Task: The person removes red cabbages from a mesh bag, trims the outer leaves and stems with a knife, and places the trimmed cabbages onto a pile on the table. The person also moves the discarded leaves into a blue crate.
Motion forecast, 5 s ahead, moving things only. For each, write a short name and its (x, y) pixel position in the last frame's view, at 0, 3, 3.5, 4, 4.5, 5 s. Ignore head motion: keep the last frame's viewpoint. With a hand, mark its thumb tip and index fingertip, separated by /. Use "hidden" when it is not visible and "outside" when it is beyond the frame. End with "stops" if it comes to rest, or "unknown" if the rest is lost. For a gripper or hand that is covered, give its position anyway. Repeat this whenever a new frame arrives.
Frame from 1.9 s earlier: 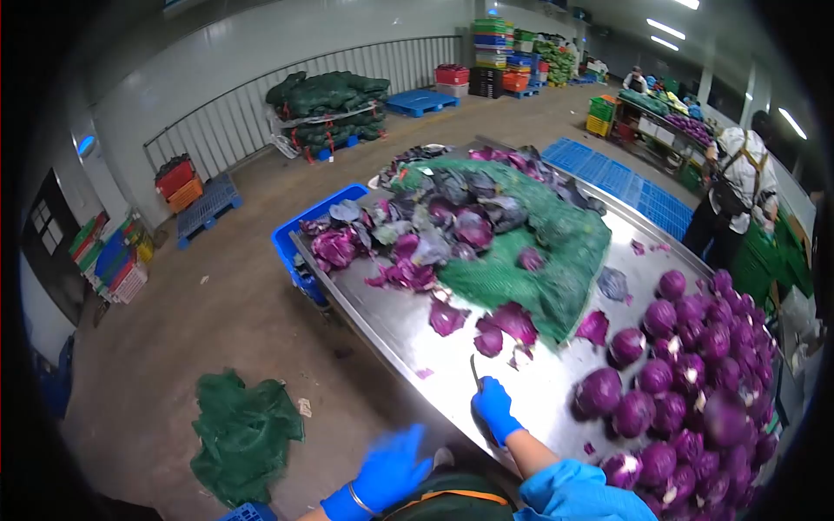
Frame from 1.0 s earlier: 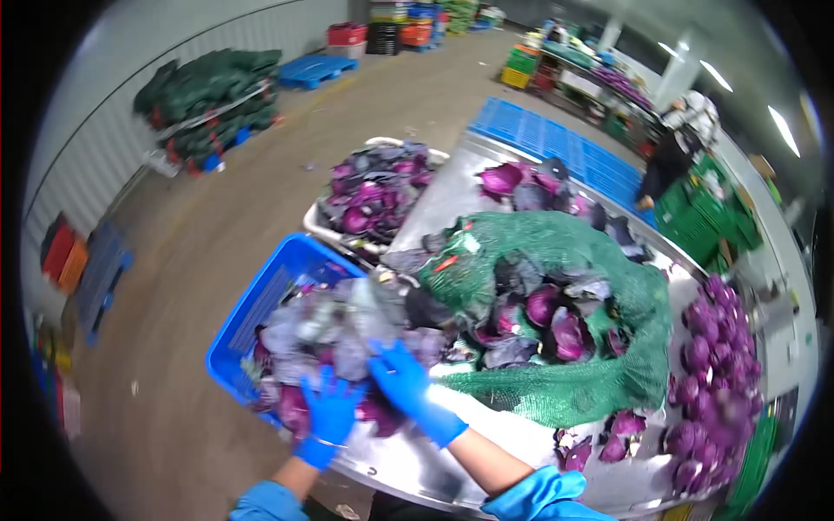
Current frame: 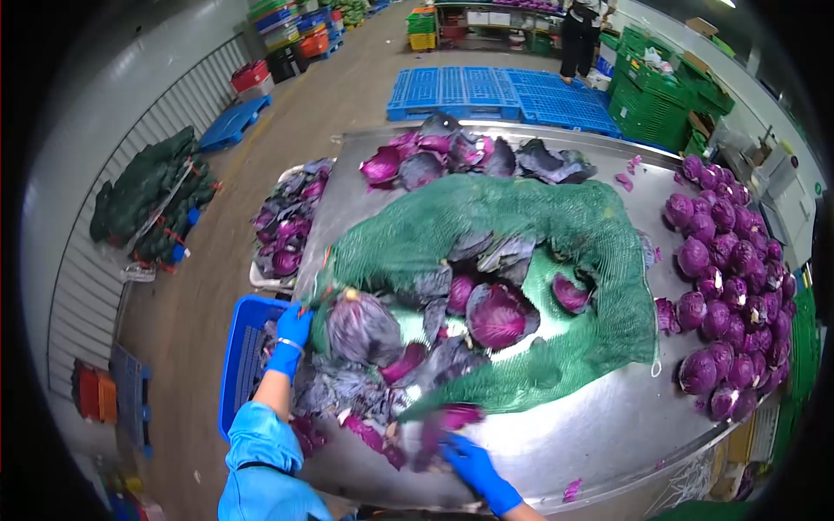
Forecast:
curved knife: hidden hidden (457, 486) (435, 465) (442, 447) (450, 455)
red cabbage: (362, 328) hidden (401, 442) (403, 444) (406, 436) (399, 457)

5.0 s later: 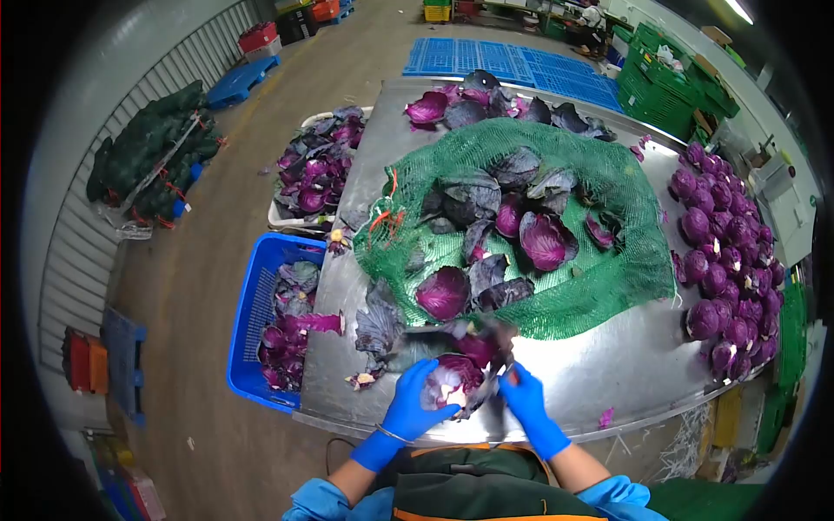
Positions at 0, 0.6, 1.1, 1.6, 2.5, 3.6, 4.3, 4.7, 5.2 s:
curved knife: (511, 369) (507, 386) (494, 372) (529, 361) (469, 317) (484, 307) (489, 367) (484, 350) (497, 381)
red cabbage: (452, 382) (467, 388) (460, 383) (451, 391) (455, 370) (458, 394) (459, 395) (458, 397) (473, 387)
left hand: (456, 410)/(433, 362) (476, 408)/(459, 361) (467, 399)/(434, 365) (455, 413)/(434, 368) (471, 385)/(438, 343) (445, 377)/(436, 371) (446, 408)/(447, 381) (442, 398)/(448, 377) (491, 409)/(473, 356)
right hand: (503, 377)/(510, 351) (502, 401)/(515, 375) (505, 387)/(506, 372) (512, 384)/(523, 365) (481, 331)/(480, 321) (476, 333)/(486, 333) (482, 377)/(498, 349) (480, 370)/(485, 361) (502, 422)/(507, 397)

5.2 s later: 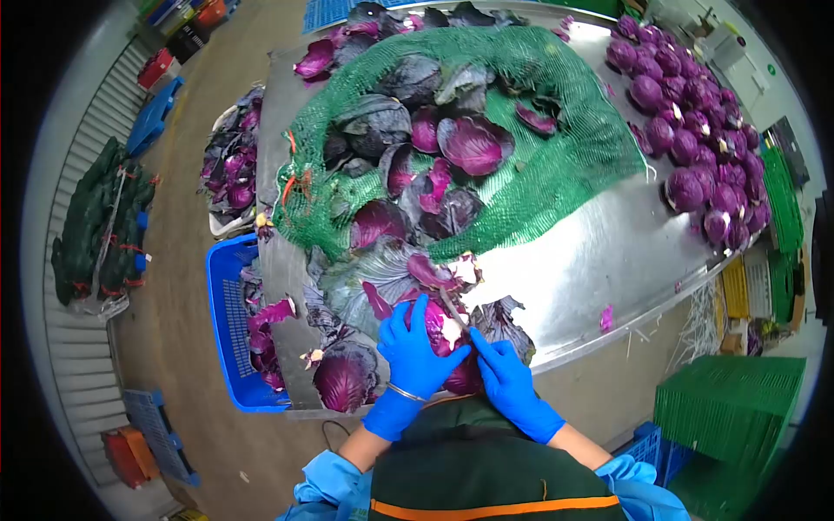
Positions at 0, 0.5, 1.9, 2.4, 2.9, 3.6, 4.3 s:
curved knife: (459, 317) (495, 314) (445, 351) (502, 290) (416, 302) (423, 366) (422, 367)
red cabbage: (434, 331) (432, 324) (394, 353) (401, 362) (390, 373) (351, 342) (365, 347)
left hand: (465, 349)/(420, 296) (452, 352)/(399, 296) (409, 350)/(372, 322) (423, 379)/(377, 317) (407, 390)/(358, 338) (383, 386)/(287, 326) (370, 390)/(303, 324)
right hand: (481, 361)/(475, 332) (479, 314)/(505, 281) (447, 370)/(442, 342) (490, 323)/(491, 313) (402, 315)/(412, 305) (430, 366)/(421, 326) (431, 362)/(418, 326)

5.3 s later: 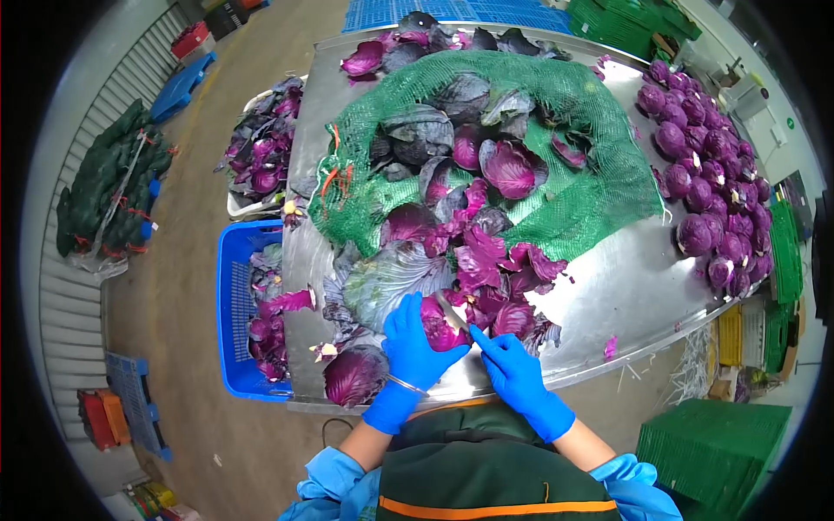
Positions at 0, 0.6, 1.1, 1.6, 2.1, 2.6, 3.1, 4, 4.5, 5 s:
curved knife: (460, 320) (503, 275) (484, 287) (464, 299) (442, 334) (503, 312) (477, 285) (472, 310) (499, 318) (513, 336)
red cabbage: (439, 326) (446, 329) (418, 352) (428, 356) (419, 361) (400, 374) (419, 314) (447, 346) (408, 359) (393, 359)
left hand: (465, 349)/(414, 296) (466, 353)/(422, 305) (434, 382)/(392, 331) (441, 389)/(404, 330) (432, 376)/(390, 338) (395, 384)/(383, 346) (427, 398)/(373, 317) (466, 374)/(421, 333) (417, 364)/(378, 330) (424, 394)/(366, 326)
right hand: (486, 358)/(473, 331) (497, 292)/(501, 274) (494, 320)/(488, 294) (445, 315)/(460, 292) (430, 359)/(433, 329) (487, 317)/(490, 304) (473, 293)/(449, 291) (487, 346)/(482, 317) (488, 342)/(495, 323) (518, 345)/(510, 314)

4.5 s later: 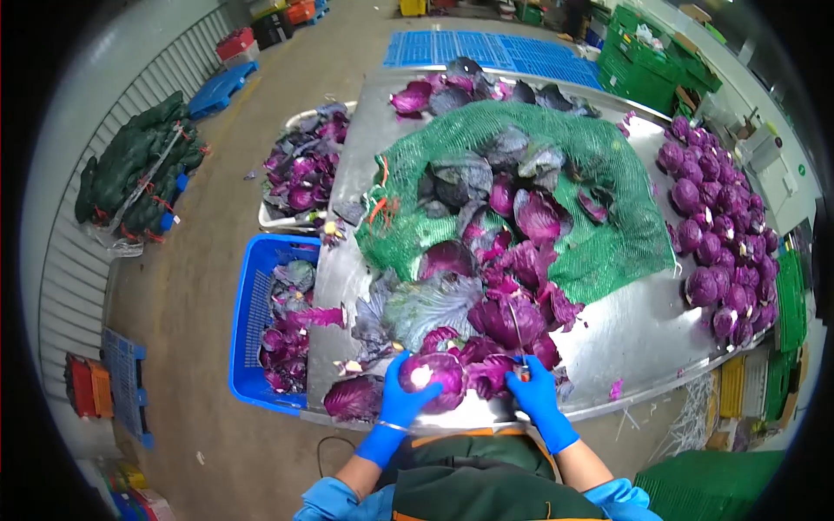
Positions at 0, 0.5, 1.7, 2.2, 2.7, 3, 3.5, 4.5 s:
curved knife: (520, 352) (539, 362) (512, 382) (518, 348) (492, 344) (565, 301) (538, 323) (454, 390)
red cabbage: (433, 382) (437, 372) (443, 367) (462, 383) (447, 369) (436, 381) (426, 351) (458, 341)
left hand: (442, 387)/(406, 353) (458, 406)/(420, 339) (463, 396)/(426, 327) (475, 419)/(452, 351) (459, 398)/(409, 340) (443, 422)/(391, 347) (382, 375)/(413, 334) (435, 371)/(453, 337)
right hand: (508, 373)/(516, 356) (543, 370)/(538, 342) (529, 398)/(516, 376) (497, 348)/(505, 342) (466, 396)/(485, 336) (532, 319)/(529, 311) (499, 370)/(496, 340) (488, 385)/(487, 336)

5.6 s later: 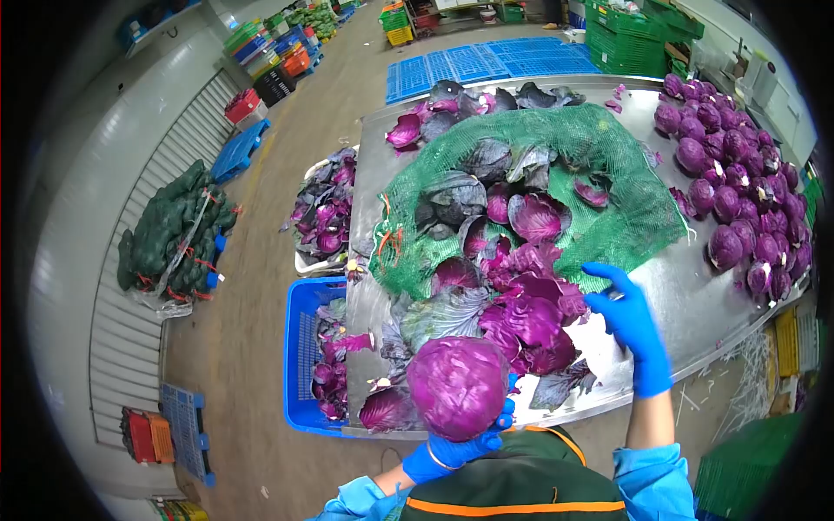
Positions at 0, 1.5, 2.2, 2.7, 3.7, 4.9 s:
curved knife: (502, 414) (677, 254) (564, 245) (528, 314) (528, 343) (562, 252)
red cabbage: (530, 165) (539, 161) (503, 238) (483, 327) (498, 340) (442, 309)
left hand: (471, 398)/(503, 385) (549, 178)/(528, 150) (523, 285)/(500, 239) (501, 354)/(462, 311) (510, 345)/(495, 308) (432, 328)/(389, 295)
right hand: (596, 298)/(593, 268) (675, 241)/(672, 239) (570, 246)/(562, 242) (535, 351)/(536, 313) (529, 354)/(536, 348) (542, 282)/(550, 254)

